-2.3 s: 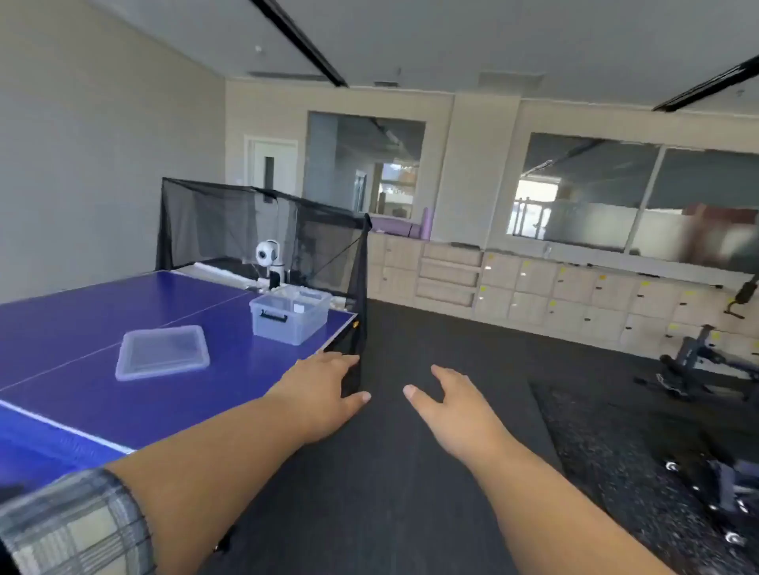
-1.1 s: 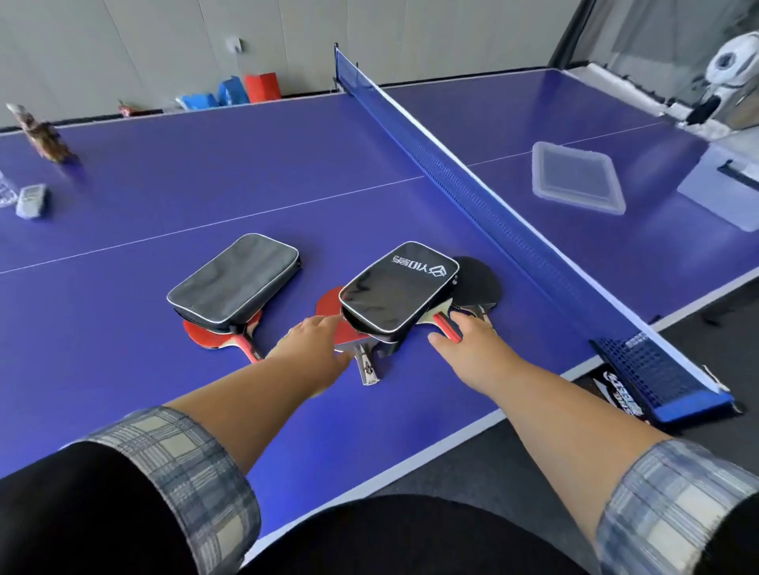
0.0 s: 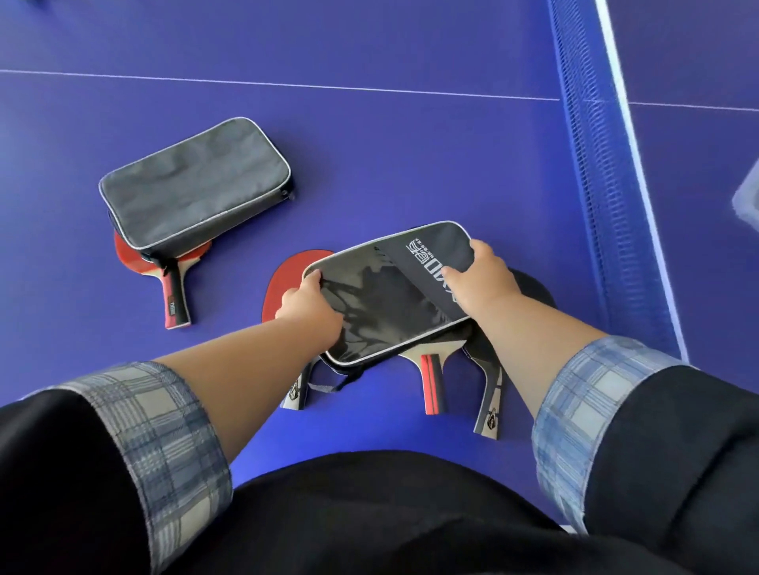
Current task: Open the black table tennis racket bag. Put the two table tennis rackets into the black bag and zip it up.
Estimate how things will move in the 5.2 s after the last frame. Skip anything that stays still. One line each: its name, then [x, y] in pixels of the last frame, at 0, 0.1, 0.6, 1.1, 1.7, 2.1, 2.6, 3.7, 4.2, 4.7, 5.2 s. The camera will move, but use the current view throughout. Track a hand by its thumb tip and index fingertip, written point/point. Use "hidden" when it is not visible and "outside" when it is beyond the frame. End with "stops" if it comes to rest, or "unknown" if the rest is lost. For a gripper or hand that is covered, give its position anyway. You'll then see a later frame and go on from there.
black racket bag with clear window: [391, 293] [388, 289] [299, 299] [117, 351] [119, 380] [94, 378] [112, 347] [34, 342] [83, 337] [64, 327] [64, 327]
left hand: [332, 311]/[315, 268] [326, 308]/[310, 264] [189, 323]/[177, 281] outside [47, 344]/[25, 297] outside [76, 443]/[14, 385] outside outside [22, 420]/[37, 355] [191, 431]/[225, 374]
right hand: [443, 268]/[470, 244] [439, 262]/[469, 239] [334, 281]/[366, 275] [114, 381]/[155, 369] [101, 422]/[138, 416] [80, 396]/[119, 366] [90, 407]/[97, 403] outside outside [84, 420]/[140, 367] [269, 456]/[319, 416]

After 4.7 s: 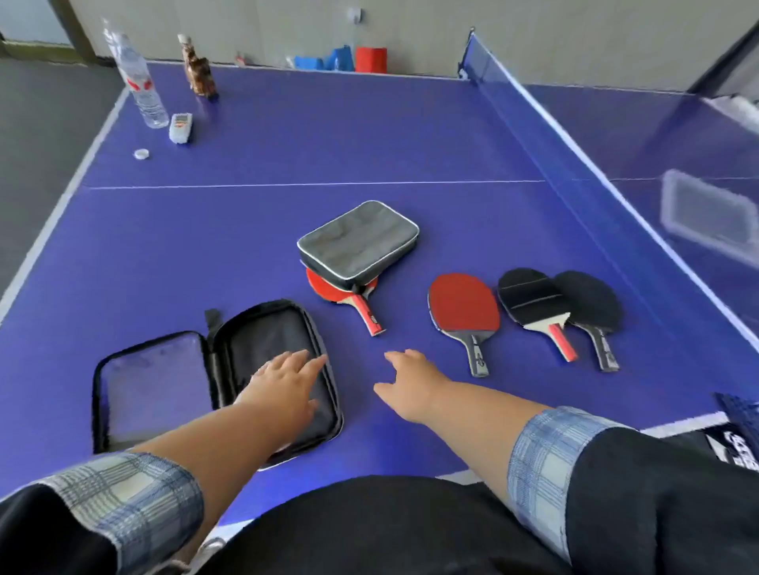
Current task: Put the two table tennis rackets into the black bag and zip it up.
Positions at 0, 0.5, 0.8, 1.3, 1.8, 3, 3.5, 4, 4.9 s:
black racket with red-striped handle: [536, 305] [536, 305] [536, 305] [537, 303] [544, 285] [274, 351] [264, 362] [269, 356] [278, 408]
left hand: [320, 397]/[323, 347] [447, 381]/[454, 340] [494, 349]/[489, 321] [537, 317]/[530, 324] [526, 298]/[512, 293] [249, 381]/[240, 364] [248, 394]/[245, 378] [252, 391]/[225, 377] [447, 327]/[429, 320]
right hand: [377, 383]/[389, 350] [504, 390]/[514, 366] [543, 355]/[547, 339] [558, 305]/[568, 286] [572, 281]/[570, 271] [310, 349]/[308, 317] [297, 383]/[308, 331] [319, 363]/[321, 330] [500, 318]/[488, 310]

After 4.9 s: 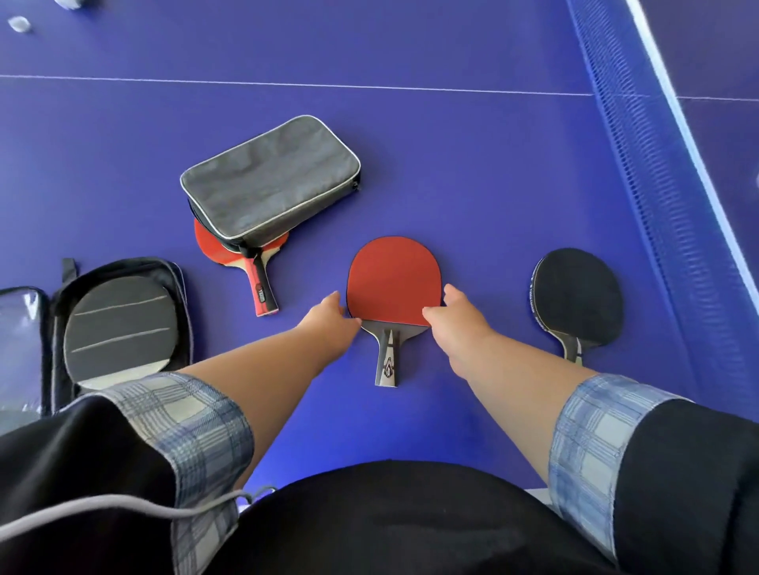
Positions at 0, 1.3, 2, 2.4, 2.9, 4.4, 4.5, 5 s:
black racket bag with clear window: [83, 338] [83, 338] [83, 338] [83, 338] [83, 338] [127, 332] [156, 334] [183, 335]
red racket with gray handle: [394, 294] [138, 317] [139, 332] [141, 325] [145, 323] hidden [110, 313] [144, 309]
left hand: [357, 317]/[345, 300] [62, 333]/[61, 317] [72, 357]/[68, 332] [70, 348]/[62, 320] [74, 351]/[65, 316] [26, 387]/[42, 361] [46, 394]/[42, 354] [75, 400]/[58, 355]
right hand: [433, 313]/[424, 298] [162, 329]/[169, 300] [157, 345]/[169, 318] [156, 339]/[171, 315] [154, 338]/[174, 314] [81, 353]/[93, 346] [127, 352]/[139, 344] [183, 355]/[212, 335]

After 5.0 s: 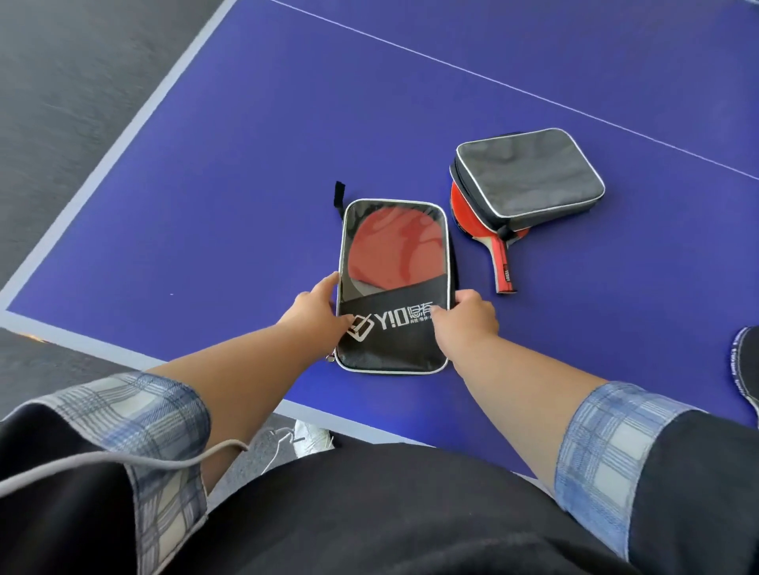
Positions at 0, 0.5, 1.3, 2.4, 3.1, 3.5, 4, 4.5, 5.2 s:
black racket bag with clear window: [395, 286] [388, 279] [390, 274] [391, 277] [392, 277] [389, 275] [385, 298] [383, 314] [381, 318]
left hand: [352, 312]/[335, 268] [320, 297]/[324, 282] [310, 343]/[307, 352] [404, 384]/[403, 396] [427, 308]/[436, 269] [428, 305]/[426, 267] [424, 331]/[423, 289] [419, 289]/[425, 261] [412, 293]/[419, 268]
right hand: [436, 305]/[453, 296] [435, 303]/[452, 264] [366, 306]/[361, 250] [420, 363]/[425, 383] [441, 389]/[438, 403] [467, 358]/[472, 369] [483, 320]/[478, 320] [474, 319]/[475, 324] [462, 288]/[476, 294]

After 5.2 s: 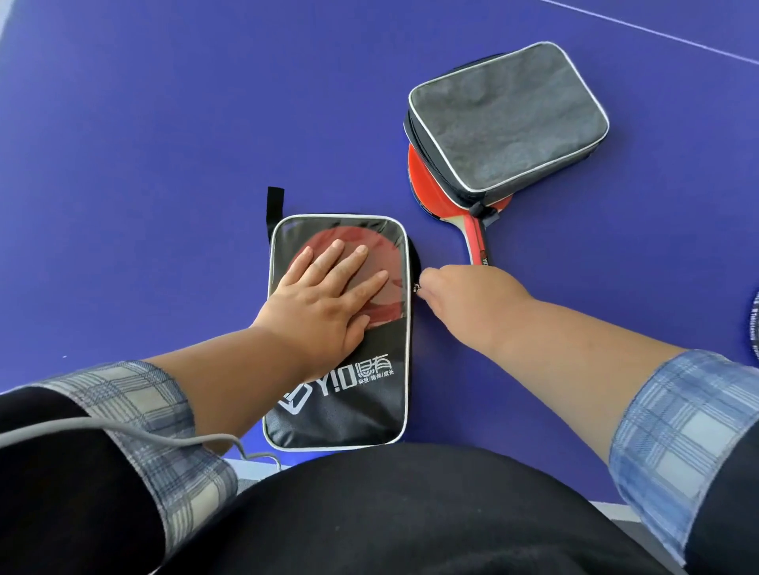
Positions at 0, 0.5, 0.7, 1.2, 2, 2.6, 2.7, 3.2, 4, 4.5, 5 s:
black racket bag with clear window: [339, 332] [337, 325] [334, 321] [359, 315] [365, 307] [363, 314] [365, 316] [376, 331] [656, 445] outside outside
red racket with gray handle: [346, 277] [346, 277] [346, 277] [346, 277] [346, 277] [346, 277] [346, 277] [372, 281] [626, 319] outside outside
left hand: [366, 313]/[374, 273] [363, 314]/[372, 273] [362, 314]/[374, 273] [400, 289]/[398, 241] [340, 192]/[345, 198] [256, 257]/[272, 253] [262, 276]/[279, 265] [328, 326]/[301, 322] [571, 369]/[545, 315] outside/[746, 419] [748, 421]/[708, 414]
right hand: [431, 288]/[447, 301] [446, 235]/[439, 235] [424, 214]/[419, 209] [382, 191]/[377, 164] [333, 265]/[374, 213] [332, 264]/[356, 214] [331, 263]/[357, 213] [411, 299]/[458, 267] [661, 388]/[665, 363] outside outside

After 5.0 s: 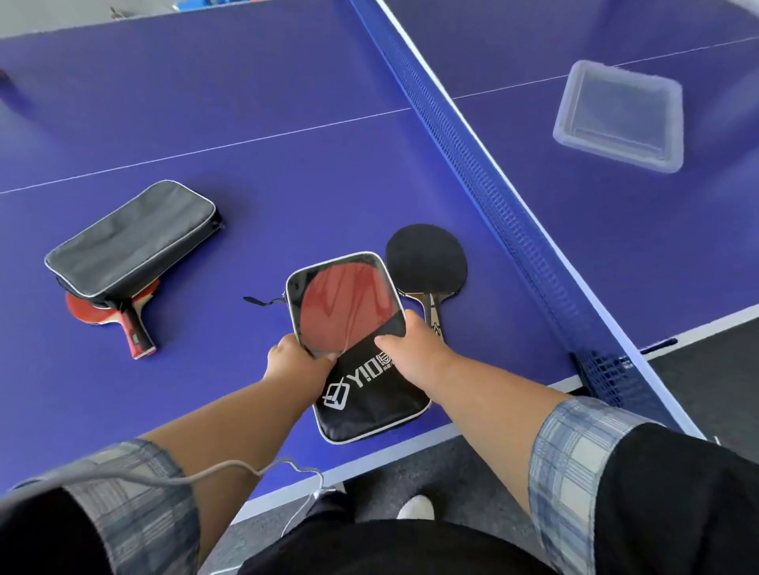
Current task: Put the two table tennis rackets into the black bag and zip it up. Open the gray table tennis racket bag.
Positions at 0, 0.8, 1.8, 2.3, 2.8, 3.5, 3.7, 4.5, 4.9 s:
black racket bag with clear window: [356, 345] [342, 327] [131, 315] stops
red racket with gray handle: [346, 308] [344, 296] [349, 287] stops
gray racket bag: [133, 241] [133, 241] [133, 241] [133, 240] [145, 254] outside outside outside outside
left hand: [334, 348]/[321, 358] [307, 341]/[265, 318] [54, 372]/[28, 358] [69, 287]/[66, 283] [65, 310]/[76, 297] outside outside outside outside
right hand: [379, 338]/[388, 333] [364, 311]/[376, 288] [141, 322]/[172, 289] [156, 213]/[187, 201] [189, 221]/[193, 224] [16, 361]/[17, 335] [10, 386]/[16, 345] outside/[6, 389] outside/[10, 402]

